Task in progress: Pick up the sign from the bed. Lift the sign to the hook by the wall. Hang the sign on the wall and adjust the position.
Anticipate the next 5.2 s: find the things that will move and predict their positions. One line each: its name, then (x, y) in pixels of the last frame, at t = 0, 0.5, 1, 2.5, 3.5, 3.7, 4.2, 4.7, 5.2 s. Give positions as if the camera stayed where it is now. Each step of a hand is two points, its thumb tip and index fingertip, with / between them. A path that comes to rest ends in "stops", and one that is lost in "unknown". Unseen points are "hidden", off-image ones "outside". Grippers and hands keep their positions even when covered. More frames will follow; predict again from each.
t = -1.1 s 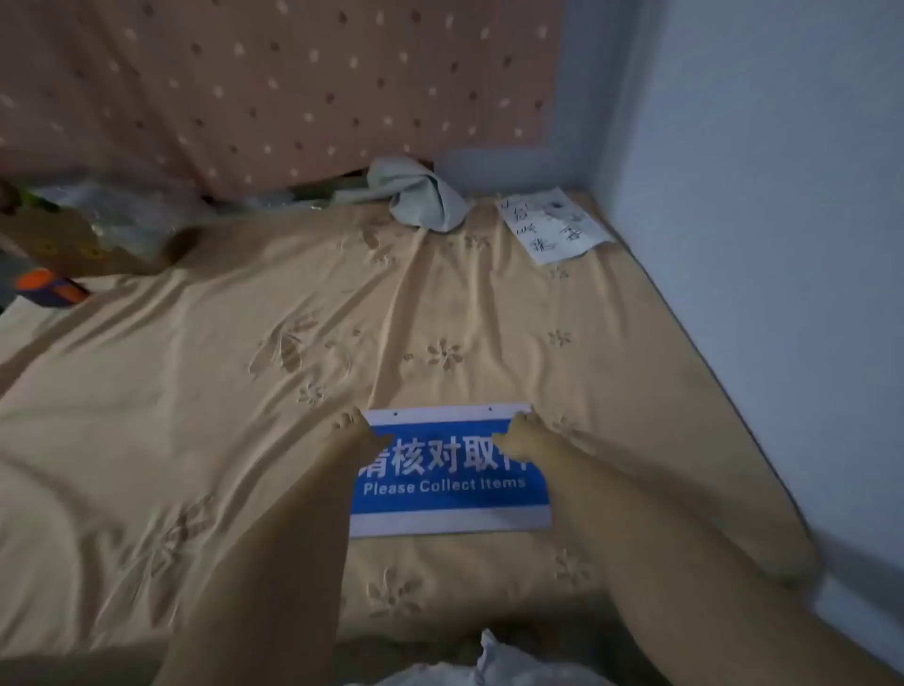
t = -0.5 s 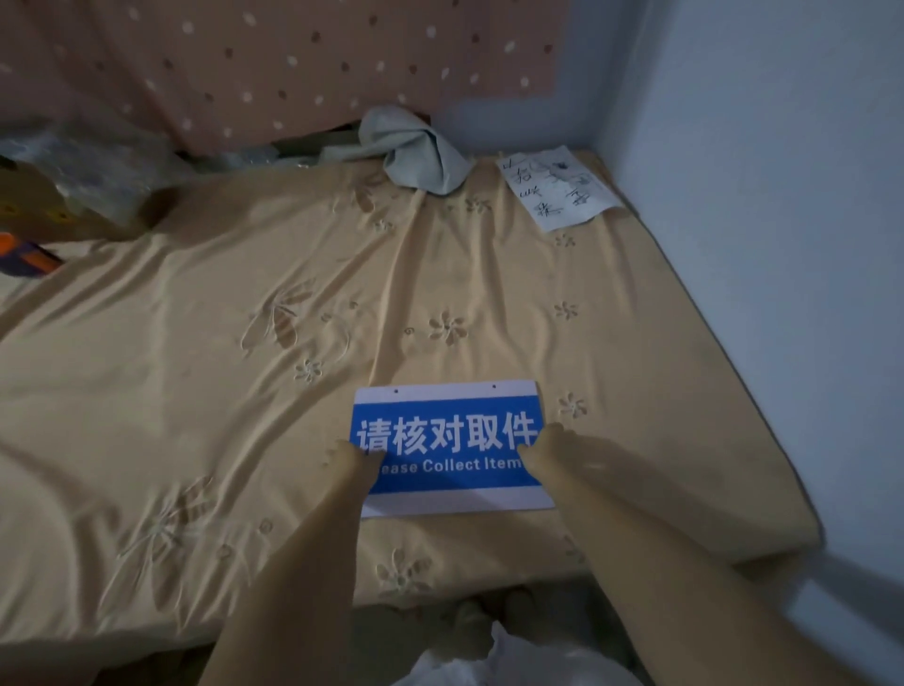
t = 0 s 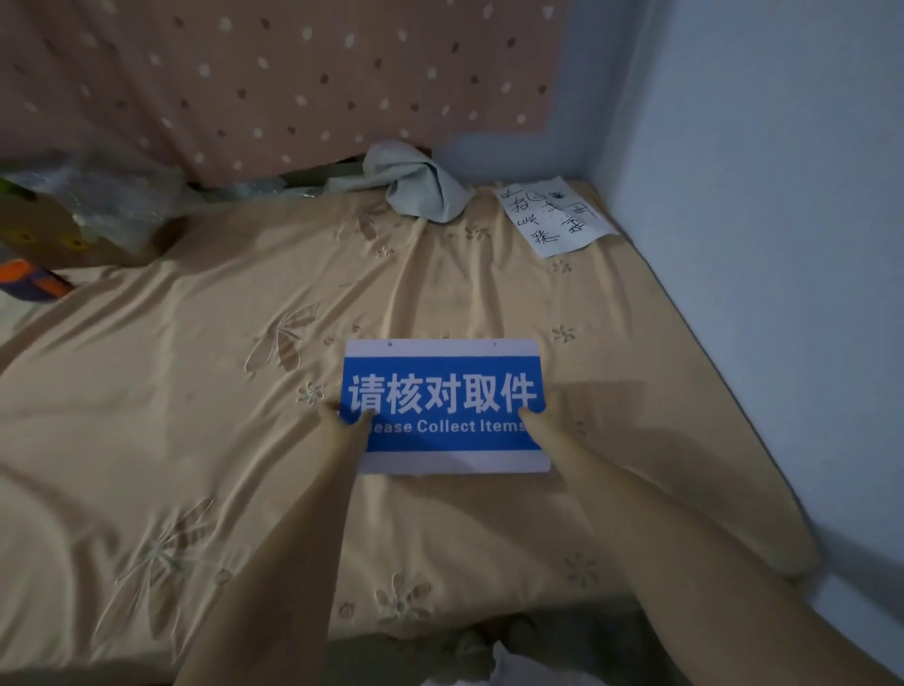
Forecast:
blue and white sign: (445, 405) (453, 320) (560, 246) hidden hidden hidden hidden hidden hidden
left hand: (371, 410)/(348, 409) (374, 329)/(351, 311) (464, 248)/(442, 220) unknown
right hand: (521, 409)/(525, 401) (550, 329)/(558, 315) (673, 268)/(715, 226) unknown

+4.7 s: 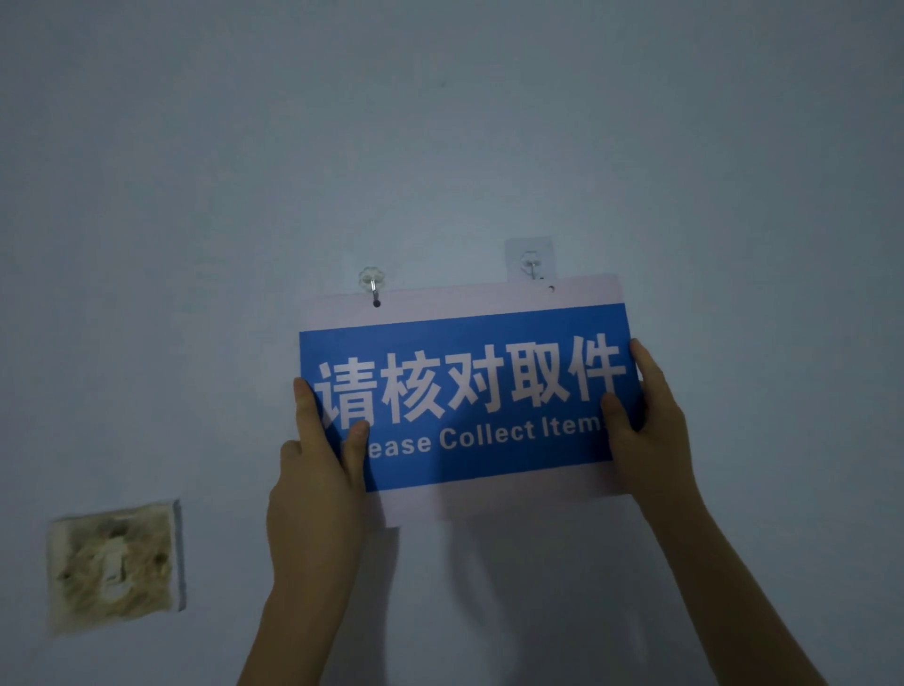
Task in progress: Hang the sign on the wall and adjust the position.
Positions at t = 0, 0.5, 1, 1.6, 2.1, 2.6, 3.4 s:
left hand: (357, 421)/(296, 373) (367, 423)/(301, 381) (377, 422)/(310, 378) (371, 427)/(302, 382) (363, 442)/(300, 416) (363, 439)/(304, 392) (349, 504)/(309, 462)
right hand: (605, 394)/(632, 340) (598, 361)/(618, 307) (606, 368)/(625, 315) (589, 391)/(614, 347) (583, 399)/(608, 359) (590, 410)/(610, 391) (610, 443)/(617, 437)

